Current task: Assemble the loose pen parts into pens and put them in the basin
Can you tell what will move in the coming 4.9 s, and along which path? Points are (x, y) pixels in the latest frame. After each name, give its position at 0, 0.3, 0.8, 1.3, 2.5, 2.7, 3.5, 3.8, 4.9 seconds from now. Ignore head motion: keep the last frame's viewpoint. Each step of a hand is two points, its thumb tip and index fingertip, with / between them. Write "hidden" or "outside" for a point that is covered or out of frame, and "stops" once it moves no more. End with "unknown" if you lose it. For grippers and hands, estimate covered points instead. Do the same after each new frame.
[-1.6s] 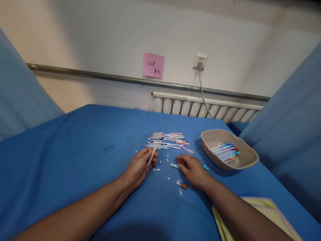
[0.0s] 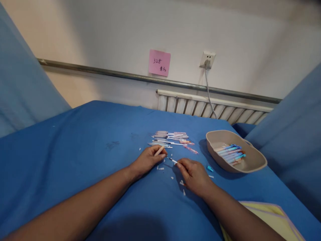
peach pen grip barrel: (160, 151) (160, 152) (162, 154) (162, 155) (168, 164) (170, 166) (182, 185) (172, 161) (172, 166)
white pen refill: (174, 161) (175, 161) (175, 162) (176, 163) (173, 165) (175, 168) (194, 184) (178, 156) (179, 161)
light blue upper pen barrel: (179, 165) (179, 165) (179, 165) (179, 165) (179, 165) (179, 165) (179, 165) (181, 166) (190, 153)
left hand: (168, 156)/(166, 156) (168, 158)/(166, 158) (168, 160)/(168, 161) (171, 161)/(168, 157) (168, 166)/(172, 166) (171, 169)/(173, 169) (185, 189)/(189, 193) (175, 165)/(177, 168) (174, 170)/(177, 172)
right hand: (179, 165)/(177, 169) (180, 164)/(178, 168) (179, 166)/(177, 168) (179, 169)/(171, 160) (180, 171)/(171, 167) (180, 168)/(176, 170) (203, 149)/(184, 155) (185, 160)/(183, 158) (190, 154)/(189, 146)

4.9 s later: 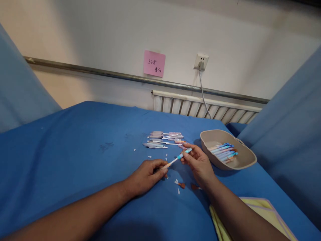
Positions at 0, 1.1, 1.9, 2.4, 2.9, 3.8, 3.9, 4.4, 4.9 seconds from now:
peach pen grip barrel: (166, 166) (166, 166) (163, 164) (162, 174) (162, 174) (162, 173) (163, 172) (164, 174) (161, 173)
light blue upper pen barrel: (185, 153) (179, 158) (182, 161) (177, 168) (177, 170) (175, 170) (177, 172) (173, 175) (176, 173)
left hand: (169, 171)/(171, 172) (170, 167)/(171, 170) (167, 165)/(168, 169) (169, 177)/(172, 168) (168, 178)/(173, 167) (167, 176)/(167, 176) stops
right hand: (184, 153)/(184, 146) (181, 158)/(181, 152) (178, 160)/(178, 161) (172, 171)/(173, 170) (172, 174)/(171, 174) (172, 174)/(171, 173) (172, 173)/(173, 178) (172, 173)/(172, 179) (170, 174)/(171, 174)

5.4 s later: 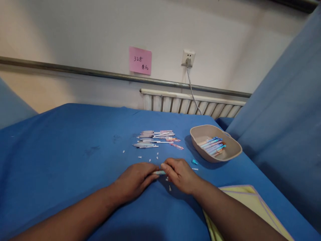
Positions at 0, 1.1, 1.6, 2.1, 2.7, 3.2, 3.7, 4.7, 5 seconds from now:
peach pen grip barrel: (156, 173) (152, 168) (151, 169) (151, 171) (151, 172) (150, 171) (153, 173) (151, 173) hidden
light blue upper pen barrel: (162, 173) (161, 164) (162, 165) (162, 166) (163, 167) (162, 165) (165, 165) (163, 166) (164, 168)
small white click plunger: (195, 169) hidden (191, 164) (190, 165) (189, 165) (177, 161) (173, 159) (171, 161) (172, 161)
left hand: (158, 176)/(158, 177) (158, 171)/(160, 170) (158, 172)/(160, 172) (158, 173)/(159, 174) (158, 173)/(160, 174) (158, 173)/(159, 174) (159, 174)/(161, 177) (159, 174)/(161, 176) (160, 175)/(162, 179)
right hand: (164, 165)/(165, 173) (197, 169)/(194, 168) (197, 164)/(195, 166) unknown

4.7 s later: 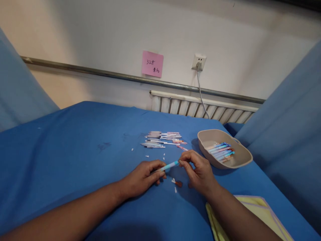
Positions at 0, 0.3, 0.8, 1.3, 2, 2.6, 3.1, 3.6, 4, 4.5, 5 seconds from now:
light blue upper pen barrel: (171, 165) (171, 167) (171, 168) (170, 168) (170, 169) (168, 161) (168, 162) (169, 164) (170, 165) (169, 168) (167, 159)
small white click plunger: (180, 161) (180, 162) (179, 163) (178, 162) (179, 164) (174, 156) (175, 157) (177, 158) (178, 159) hidden hidden
turquoise pen top cap: hidden hidden hidden hidden hidden (197, 161) (184, 155) (182, 155) (181, 157) (177, 163) (175, 151)
left hand: (166, 173)/(168, 175) (167, 174)/(169, 178) (168, 175)/(170, 178) (168, 175)/(171, 178) (169, 175)/(172, 180) (165, 165)/(167, 170) (166, 166)/(167, 173) (167, 167)/(167, 175) (167, 169)/(166, 177) (167, 172)/(165, 180) (168, 166)/(167, 168)
right hand: (183, 162)/(182, 165) (180, 161)/(182, 165) (180, 161)/(182, 166) (179, 163)/(181, 167) (192, 152)/(187, 150) (203, 163)/(198, 163) (184, 157)/(182, 152) (183, 157)/(182, 153) (181, 160)/(181, 155) (177, 167)/(176, 162) (174, 168)/(173, 158)

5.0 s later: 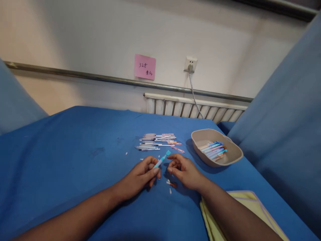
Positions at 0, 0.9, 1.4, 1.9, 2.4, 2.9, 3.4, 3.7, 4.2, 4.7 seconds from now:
light blue upper pen barrel: (160, 162) (219, 137) (214, 139) (216, 140) hidden hidden hidden hidden hidden hidden
turquoise pen top cap: (168, 153) (226, 134) (220, 138) (220, 138) hidden hidden hidden hidden hidden hidden
translucent gray pen grip barrel: (142, 149) (142, 149) (142, 149) (142, 149) (142, 149) (144, 149) (146, 154) (149, 154) (151, 163) (152, 162)
white pen refill: hidden hidden hidden hidden hidden (153, 150) (153, 150) (154, 151) (161, 161) (161, 163)
pale blue pen barrel: hidden hidden hidden hidden hidden (151, 147) (151, 147) (151, 148) (158, 154) (159, 153)
left hand: (161, 168)/(161, 170) (219, 139)/(216, 139) (214, 143)/(212, 140) (216, 144)/(214, 142) (165, 131)/(162, 132) (145, 150)/(147, 148) (144, 154)/(145, 151) (145, 155)/(146, 154) (154, 164)/(158, 158) (152, 161)/(153, 160)

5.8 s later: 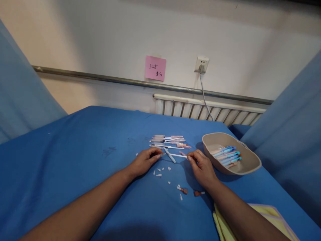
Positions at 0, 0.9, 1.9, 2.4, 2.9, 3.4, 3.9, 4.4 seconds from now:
translucent gray pen grip barrel: (159, 155) (167, 170) (167, 161) (162, 158) (161, 160) (165, 165) (165, 167) (166, 168)
white pen refill: (178, 156) (175, 169) (174, 158) (170, 155) (170, 158) hidden hidden hidden
pink patterned upper pen barrel: (184, 154) (184, 154) (186, 156) (185, 153) (183, 158) (176, 164) (179, 166) (180, 168)
left hand: (162, 156)/(164, 156) (171, 171)/(174, 171) (170, 164)/(171, 165) (167, 160)/(168, 160) (164, 162)/(168, 161) (169, 168)/(173, 166) (170, 169)/(175, 168) (171, 170)/(176, 170)
right hand: (190, 158)/(187, 160) (181, 167)/(179, 170) (192, 154)/(190, 154) (189, 157)/(185, 154) (188, 159)/(183, 157) (182, 165)/(177, 164) (181, 169)/(178, 164) (180, 171)/(179, 166)

